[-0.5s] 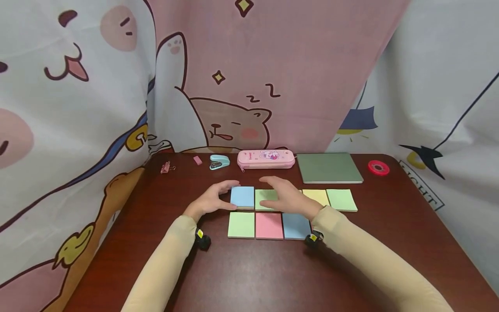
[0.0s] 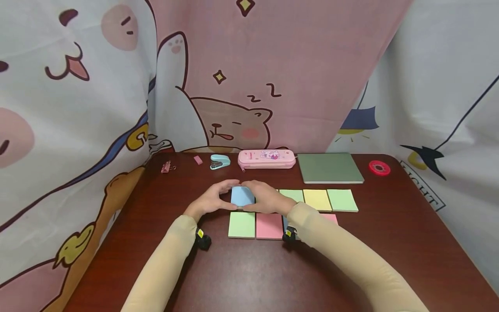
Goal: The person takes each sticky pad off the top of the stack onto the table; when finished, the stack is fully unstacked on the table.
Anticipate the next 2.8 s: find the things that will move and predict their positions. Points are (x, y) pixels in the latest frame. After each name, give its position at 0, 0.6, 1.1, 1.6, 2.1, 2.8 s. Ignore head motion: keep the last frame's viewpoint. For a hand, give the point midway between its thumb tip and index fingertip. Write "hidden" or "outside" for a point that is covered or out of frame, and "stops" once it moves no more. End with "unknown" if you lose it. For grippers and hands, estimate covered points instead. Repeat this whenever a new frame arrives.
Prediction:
blue sticky note pad: (242, 196) (249, 191) (290, 191) (335, 208) (357, 224) (355, 227)
right hand: (247, 197) (252, 192) (294, 193) (340, 212) (362, 228) (361, 230)

